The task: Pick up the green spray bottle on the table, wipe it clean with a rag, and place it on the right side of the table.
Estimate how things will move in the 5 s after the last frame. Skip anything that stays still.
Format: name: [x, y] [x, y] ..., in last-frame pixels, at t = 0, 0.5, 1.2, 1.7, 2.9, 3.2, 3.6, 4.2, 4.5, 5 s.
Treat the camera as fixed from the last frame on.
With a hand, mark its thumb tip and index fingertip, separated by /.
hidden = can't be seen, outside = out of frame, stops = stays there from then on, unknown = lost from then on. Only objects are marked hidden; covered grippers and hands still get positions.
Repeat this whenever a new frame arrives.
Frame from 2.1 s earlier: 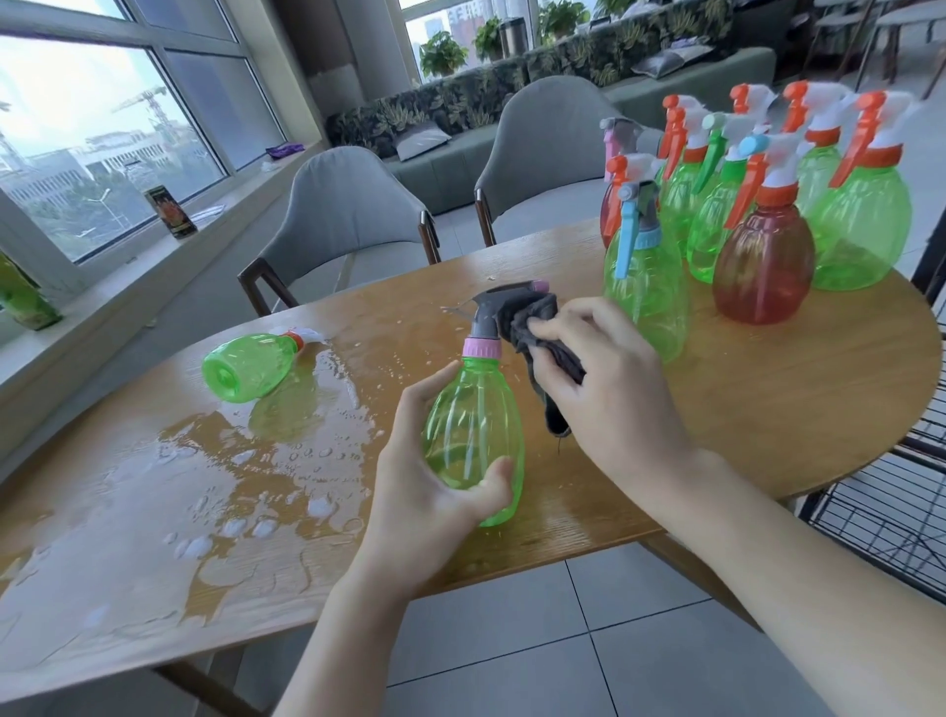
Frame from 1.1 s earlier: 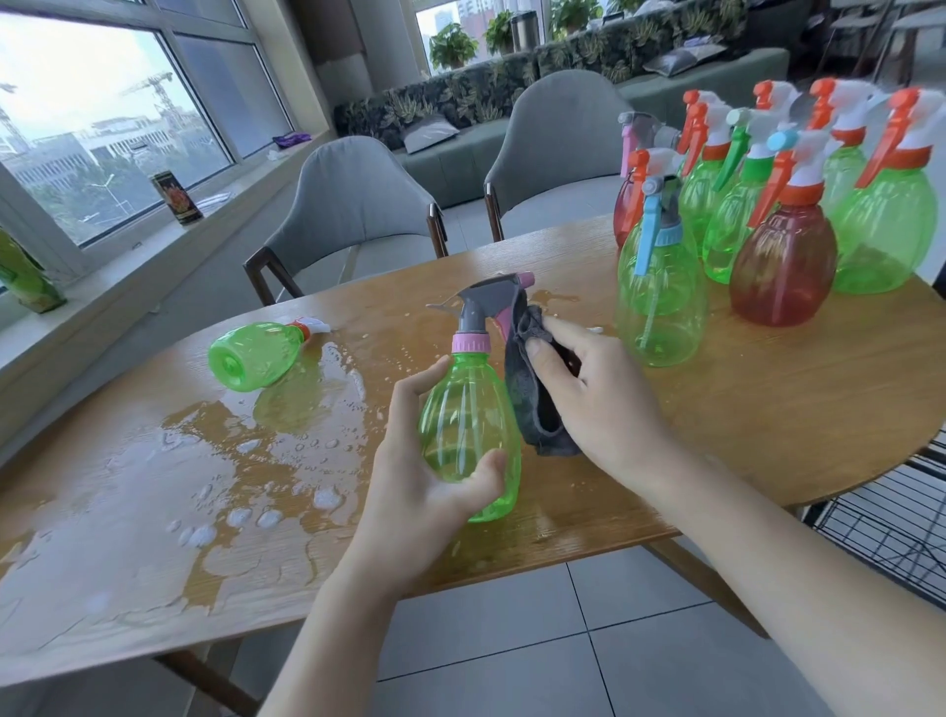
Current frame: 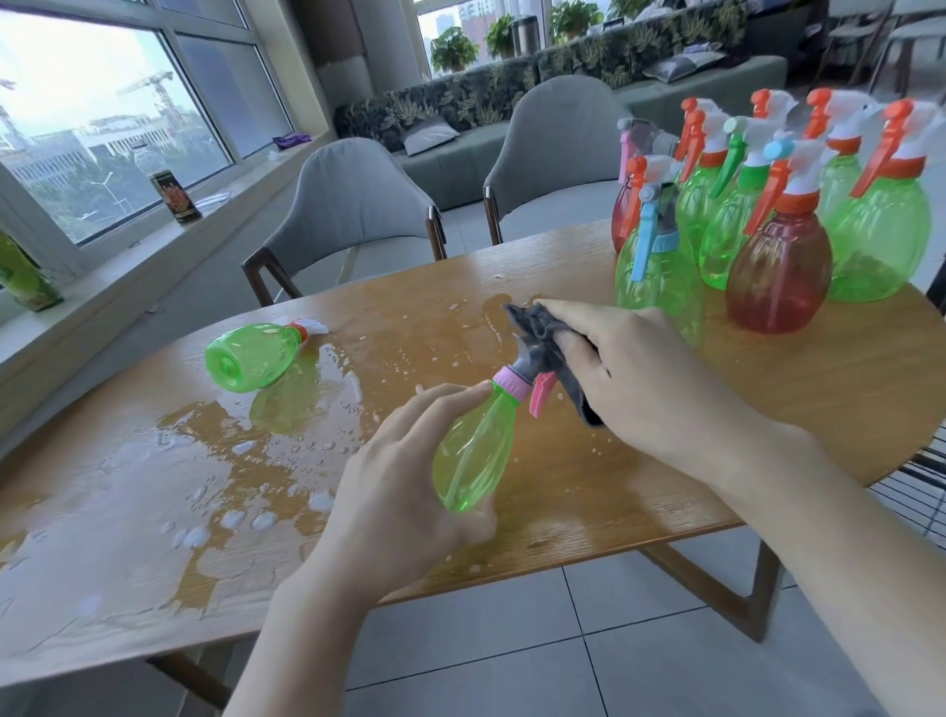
green spray bottle with grey head and pink trigger: [482, 432] [459, 406] [476, 408] [510, 412] [480, 397] [479, 398] [475, 411] [498, 396] [510, 402] [496, 410]
dark grey rag: [554, 352] [555, 368] [547, 426] [560, 401] [550, 376] [548, 394] [523, 356] [565, 313] [548, 275] [499, 344]
left hand: [488, 514]/[495, 390] [488, 484]/[465, 371] [511, 480]/[481, 366] [540, 484]/[489, 366] [541, 444]/[483, 353] [534, 447]/[483, 350] [544, 450]/[489, 355] [532, 450]/[487, 355] [542, 467]/[501, 365] [543, 460]/[493, 361]
right hand: [565, 328]/[534, 308] [565, 318]/[527, 324] [516, 356]/[504, 368] [502, 345]/[511, 363] [512, 321]/[519, 375] [537, 324]/[512, 324] [504, 339]/[502, 315] [555, 307]/[555, 278] [553, 271]/[560, 231] [497, 356]/[493, 317]

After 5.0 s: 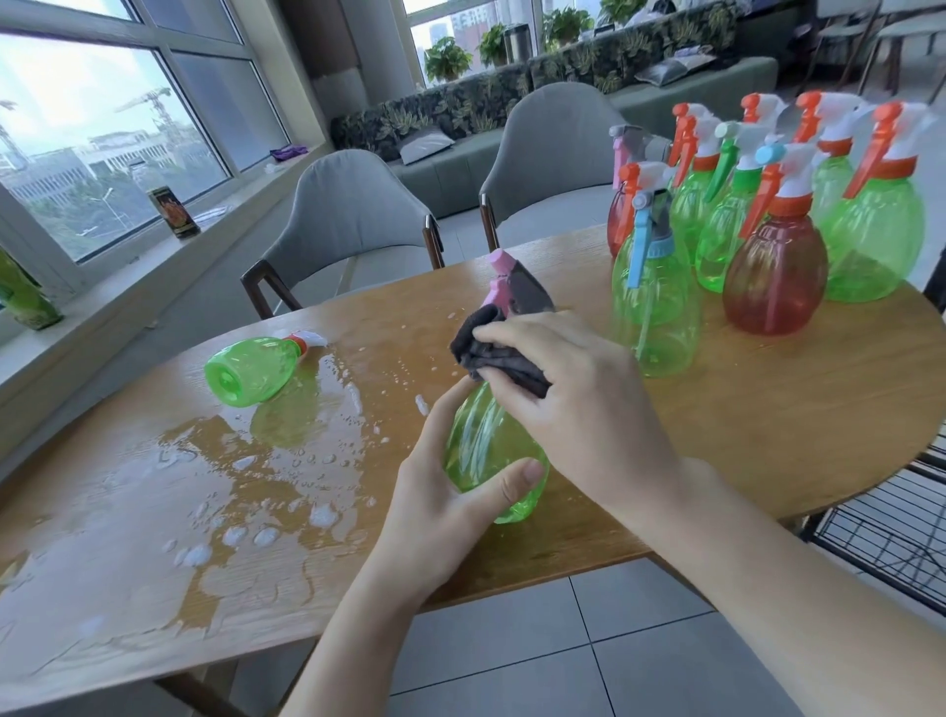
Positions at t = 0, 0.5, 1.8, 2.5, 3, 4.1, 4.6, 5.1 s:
green spray bottle with grey head and pink trigger: [494, 424] [499, 416] [756, 350] [769, 308] stops
green spray bottle with white head and orange trigger: [260, 367] [260, 367] [260, 367] [260, 367] [260, 367] [345, 389] [431, 423] [364, 475]
dark grey rag: [497, 355] [555, 330] [921, 392] outside [601, 469] [484, 462] [627, 496] [597, 521]
left hand: [544, 471]/[491, 371] [536, 474]/[487, 373] [824, 403]/[711, 322] [850, 358]/[707, 304] [469, 388]/[410, 364] [375, 423]/[333, 365] [471, 473]/[388, 433] [409, 533]/[329, 503]
right hand: [495, 366]/[489, 328] [546, 320]/[543, 293] outside outside [579, 400]/[581, 387] [462, 398]/[463, 387] [597, 423]/[604, 414] [570, 450]/[573, 439]

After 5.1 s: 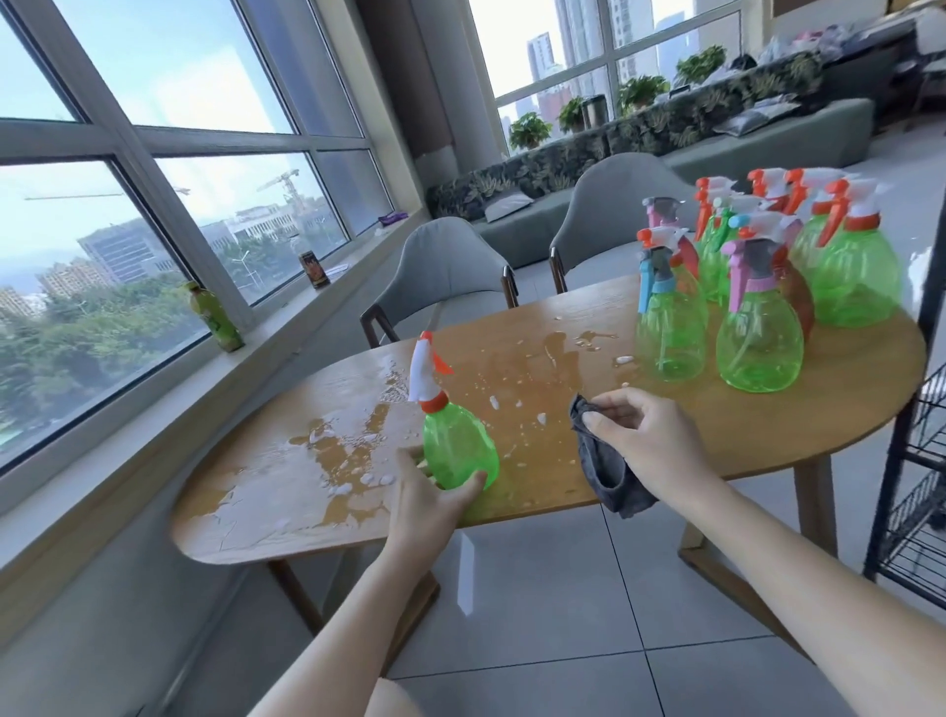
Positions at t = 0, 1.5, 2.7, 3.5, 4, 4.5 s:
green spray bottle with white head and orange trigger: [454, 436] [512, 400] [528, 397] [523, 412] [522, 400] [530, 416]
dark grey rag: [606, 464] [593, 436] [544, 454] [560, 420] [536, 452] [570, 409]
left hand: [481, 475]/[431, 451] [534, 450]/[495, 383] [525, 404]/[512, 370] [511, 428]/[527, 384] [511, 392]/[517, 375] [522, 418]/[524, 384]
right hand: [588, 416]/[590, 410] [579, 397]/[576, 382] [549, 457]/[535, 441] [556, 416]/[548, 395] [543, 453]/[532, 439] [561, 388]/[552, 369]

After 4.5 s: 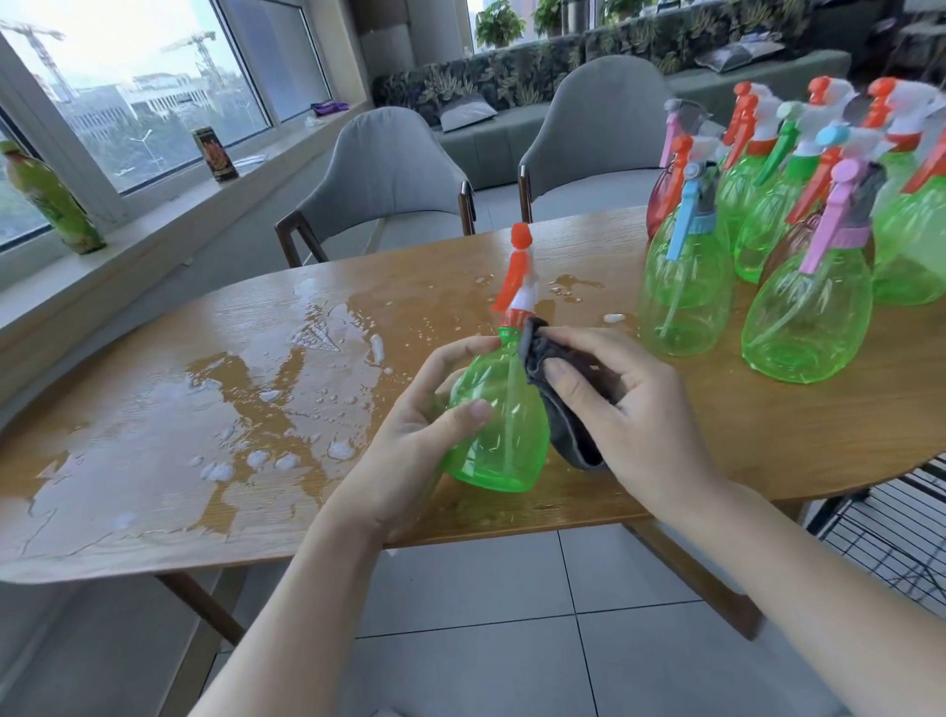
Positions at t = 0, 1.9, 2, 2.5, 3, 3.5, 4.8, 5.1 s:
green spray bottle with white head and orange trigger: [501, 399] [472, 383] [476, 375] [485, 394] [480, 372] [491, 393] [472, 374] [474, 378]
dark grey rag: [563, 396] [521, 412] [495, 442] [537, 390] [495, 444] [548, 374] [485, 432] [472, 454]
left hand: [491, 405]/[496, 350] [453, 379]/[473, 345] [463, 368]/[474, 341] [475, 394]/[480, 351] [466, 374]/[465, 335] [472, 395]/[479, 345] [443, 364]/[459, 339] [446, 379]/[469, 346]
right hand: [554, 364]/[541, 333] [526, 411]/[517, 379] [507, 446]/[499, 412] [532, 380]/[524, 349] [505, 454]/[496, 418] [545, 355]/[537, 319] [494, 439]/[483, 404] [494, 450]/[479, 421]

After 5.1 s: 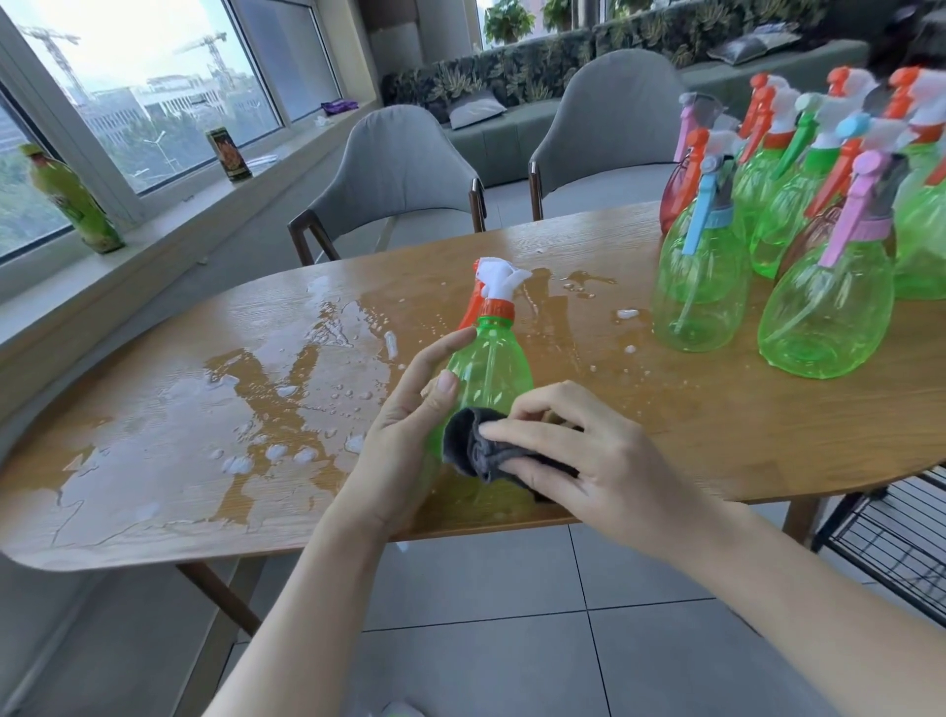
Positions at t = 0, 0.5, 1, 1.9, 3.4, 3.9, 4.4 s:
green spray bottle with white head and orange trigger: [489, 373] [500, 393] [538, 384] [532, 378] [498, 380] [506, 379] [496, 374]
dark grey rag: [488, 448] [555, 392] [544, 464] [545, 455] [548, 411] [525, 424] [501, 451]
left hand: [462, 374]/[485, 341] [477, 383]/[499, 345] [515, 389]/[520, 345] [517, 387]/[524, 339] [500, 378]/[492, 334] [480, 390]/[495, 342] [484, 376]/[484, 328]
right hand: [510, 444]/[494, 415] [555, 385]/[542, 354] [567, 466]/[551, 429] [569, 452]/[553, 417] [558, 411]/[542, 375] [549, 421]/[535, 386] [529, 456]/[514, 424]

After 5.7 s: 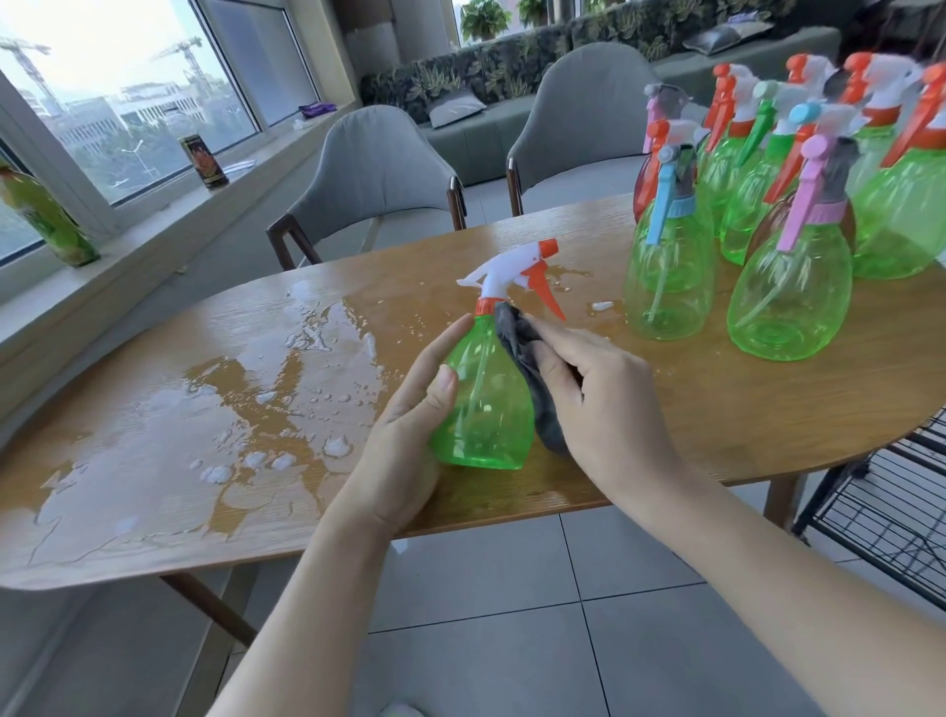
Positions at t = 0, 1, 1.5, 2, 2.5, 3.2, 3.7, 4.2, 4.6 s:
green spray bottle with white head and orange trigger: [483, 378] hidden hidden [476, 362] [508, 364] [545, 361] [524, 364] [498, 366] [506, 371]
dark grey rag: [535, 370] hidden hidden [566, 337] [572, 289] [579, 275] [582, 326] [600, 342] [587, 311]

